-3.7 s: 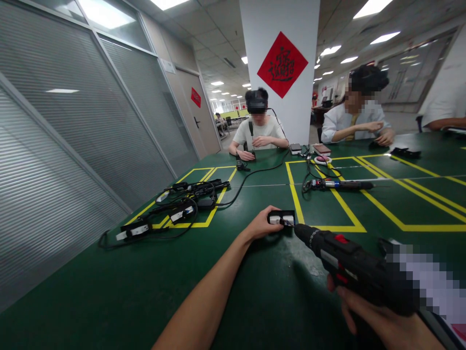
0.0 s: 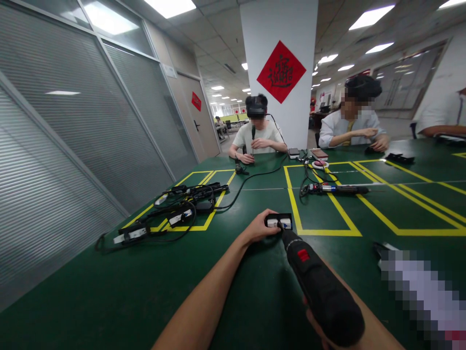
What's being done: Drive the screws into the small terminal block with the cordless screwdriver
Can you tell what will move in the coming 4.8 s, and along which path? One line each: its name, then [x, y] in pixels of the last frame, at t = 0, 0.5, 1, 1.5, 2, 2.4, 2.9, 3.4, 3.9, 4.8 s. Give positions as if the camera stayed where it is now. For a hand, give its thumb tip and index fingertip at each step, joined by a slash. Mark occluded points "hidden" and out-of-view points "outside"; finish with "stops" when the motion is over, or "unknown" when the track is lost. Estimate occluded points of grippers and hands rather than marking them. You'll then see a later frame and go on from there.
black and red cordless screwdriver: [329, 279] [336, 276] [337, 275] [334, 276] [335, 276] [338, 274] [340, 273] [342, 273] [342, 274] [338, 275]

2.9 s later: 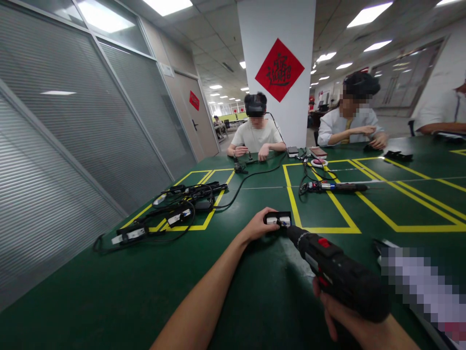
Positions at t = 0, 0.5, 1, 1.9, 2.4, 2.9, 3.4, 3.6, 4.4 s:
right hand: [313, 291]/[312, 294] [319, 288]/[316, 294] [316, 289]/[315, 294] [313, 289]/[311, 289] [315, 291]/[312, 291] [313, 290]/[310, 291] [317, 286]/[314, 273] [315, 290]/[314, 284] [311, 295]/[312, 302]

